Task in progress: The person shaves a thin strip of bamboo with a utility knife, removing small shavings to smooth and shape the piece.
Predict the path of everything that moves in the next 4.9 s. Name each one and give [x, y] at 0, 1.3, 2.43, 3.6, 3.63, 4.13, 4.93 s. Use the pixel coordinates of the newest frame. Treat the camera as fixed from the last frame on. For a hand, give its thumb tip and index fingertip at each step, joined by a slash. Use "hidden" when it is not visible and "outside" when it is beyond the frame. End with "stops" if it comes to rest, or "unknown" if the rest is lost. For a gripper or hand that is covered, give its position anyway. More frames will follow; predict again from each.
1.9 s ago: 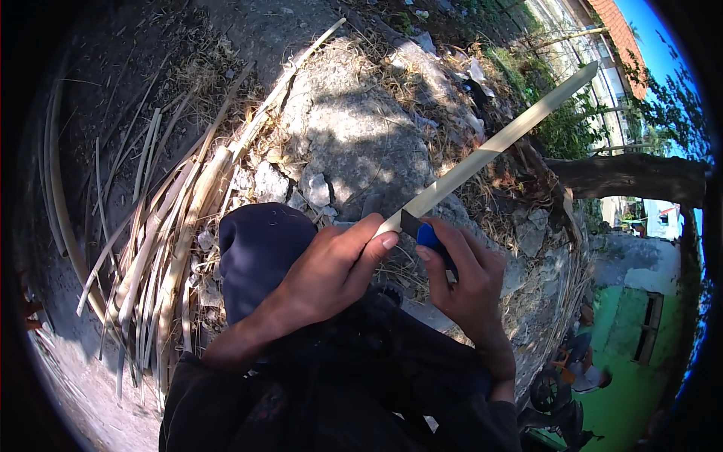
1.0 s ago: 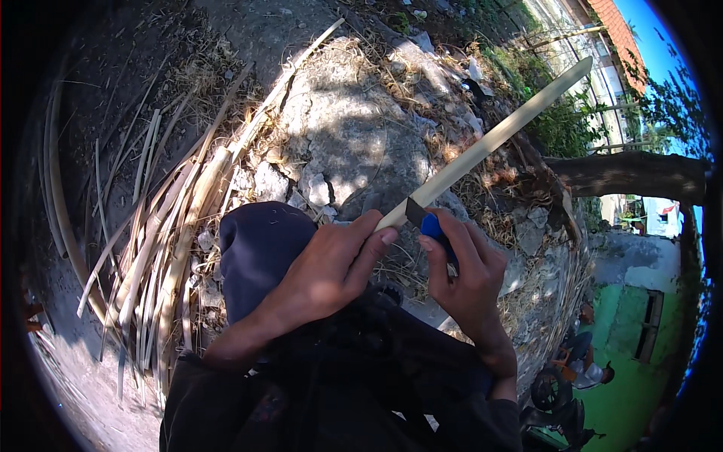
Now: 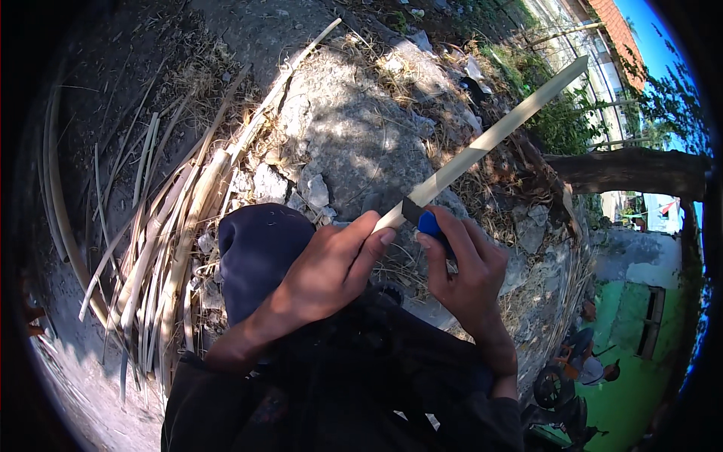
long flat bamboo strip: [480, 147] [625, 215] [444, 65] [478, 220] [477, 223] [438, 256] [440, 270]
blue utility knife: [430, 225] [617, 240] [464, 169] [411, 225] [409, 226] [401, 243] [398, 252]
left hand: [388, 239]/[379, 241] [521, 213]/[499, 206] unknown
right hand: [420, 236]/[432, 208] [612, 209]/[607, 187] [450, 183]/[446, 151] [418, 235]/[401, 238] [415, 237]/[400, 239] [401, 253]/[401, 250] [396, 261]/[402, 257]

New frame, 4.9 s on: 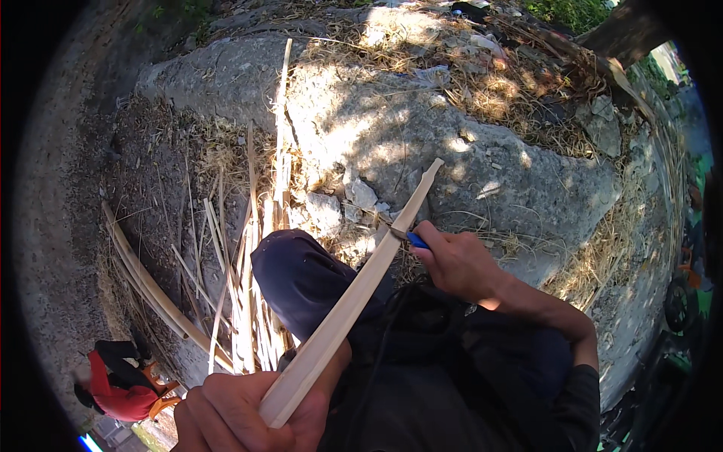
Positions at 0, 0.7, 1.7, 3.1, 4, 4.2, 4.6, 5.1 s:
long flat bamboo strip: [364, 285] [370, 283] [373, 284] [396, 284] [390, 280] stops
blue utility knife: [416, 240] [416, 238] [415, 239] [452, 218] [424, 247] stops
right hand: [415, 250]/[423, 242] [412, 253]/[422, 240] [415, 251]/[422, 237] [453, 235]/[442, 232] [422, 261]/[428, 248] stops

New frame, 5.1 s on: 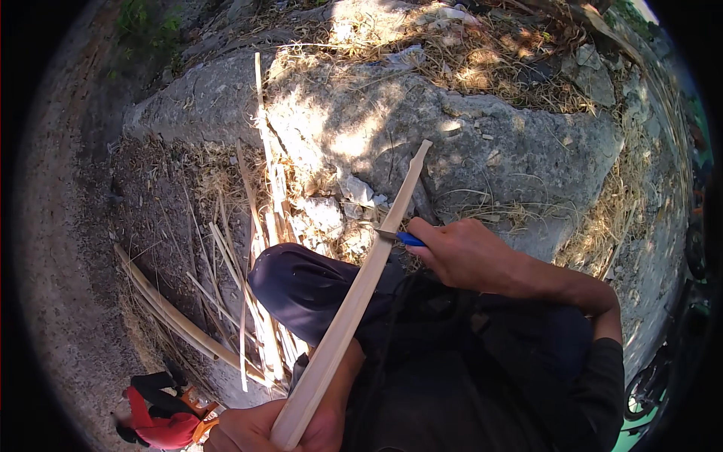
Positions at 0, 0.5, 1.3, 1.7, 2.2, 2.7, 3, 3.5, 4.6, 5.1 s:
long flat bamboo strip: [365, 282] [367, 289] [374, 290] [374, 291] [376, 293] [373, 288] stops
blue utility knife: [410, 240] [409, 240] [415, 229] [412, 235] [409, 240] [416, 229] [410, 239] [412, 237] [411, 238] [412, 225]

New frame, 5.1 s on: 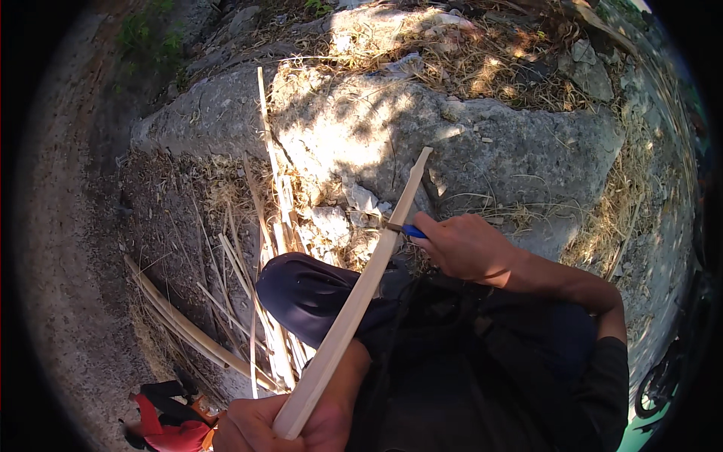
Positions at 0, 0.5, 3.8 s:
long flat bamboo strip: [367, 285] [286, 68] [294, 71]
blue utility knife: [413, 231] [459, 136] [367, 85]
right hand: [417, 249]/[420, 228] [467, 139]/[441, 156] [393, 69]/[377, 70]

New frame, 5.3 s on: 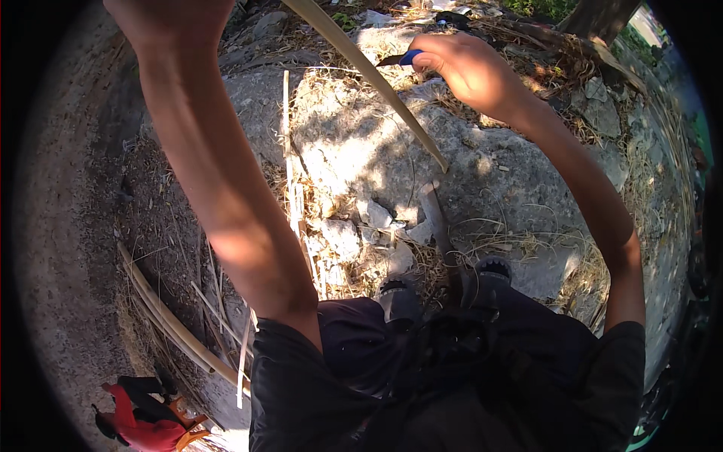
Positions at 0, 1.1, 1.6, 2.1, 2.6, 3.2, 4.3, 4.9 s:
long flat bamboo strip: [361, 62] [374, 158] [386, 174] [399, 181] [388, 180] [391, 206] [420, 211] [412, 219]
blue utility knife: [409, 58] [427, 202] [423, 205] [425, 204] [414, 204] stops
right hand: [414, 66]/[407, 58] [430, 211]/[431, 202] [424, 221]/[431, 213] [425, 225]/[433, 220] [419, 224]/[426, 217] [421, 228]/[428, 218] [426, 227]/[432, 217] [437, 233]/[436, 215]

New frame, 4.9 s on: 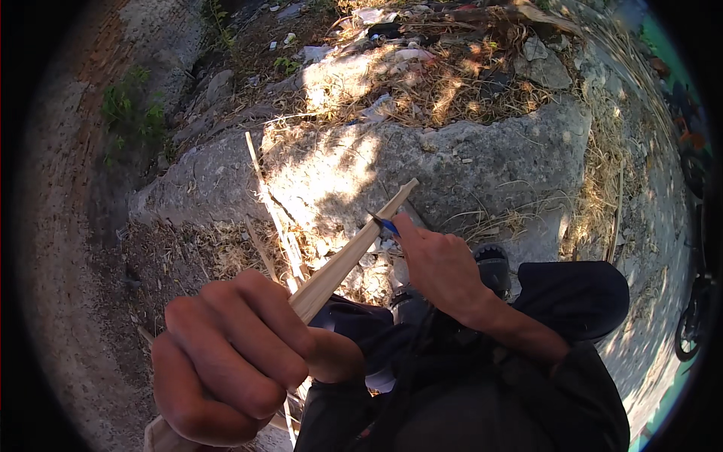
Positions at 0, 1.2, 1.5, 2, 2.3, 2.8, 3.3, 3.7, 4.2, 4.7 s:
long flat bamboo strip: [345, 260] [336, 245] [338, 243] [334, 254] [333, 253] [330, 251] [309, 233] [369, 244] [389, 233] [342, 205]
blue utility knife: [389, 226] [393, 231] [393, 228] [390, 230] [392, 225] [393, 215] [507, 161] [545, 169] [564, 167] [580, 152]
left hand: outside/[238, 415] [123, 435]/[190, 379] [134, 449]/[198, 387] [132, 444]/[200, 385] unknown
right hand: [413, 245]/[407, 231] [400, 244]/[409, 236] [399, 245]/[407, 233] [400, 245]/[406, 236] [404, 241]/[410, 233] [404, 228]/[410, 217] [492, 167]/[490, 157] [532, 172]/[533, 165] [557, 195]/[552, 198] [570, 166]/[561, 171]

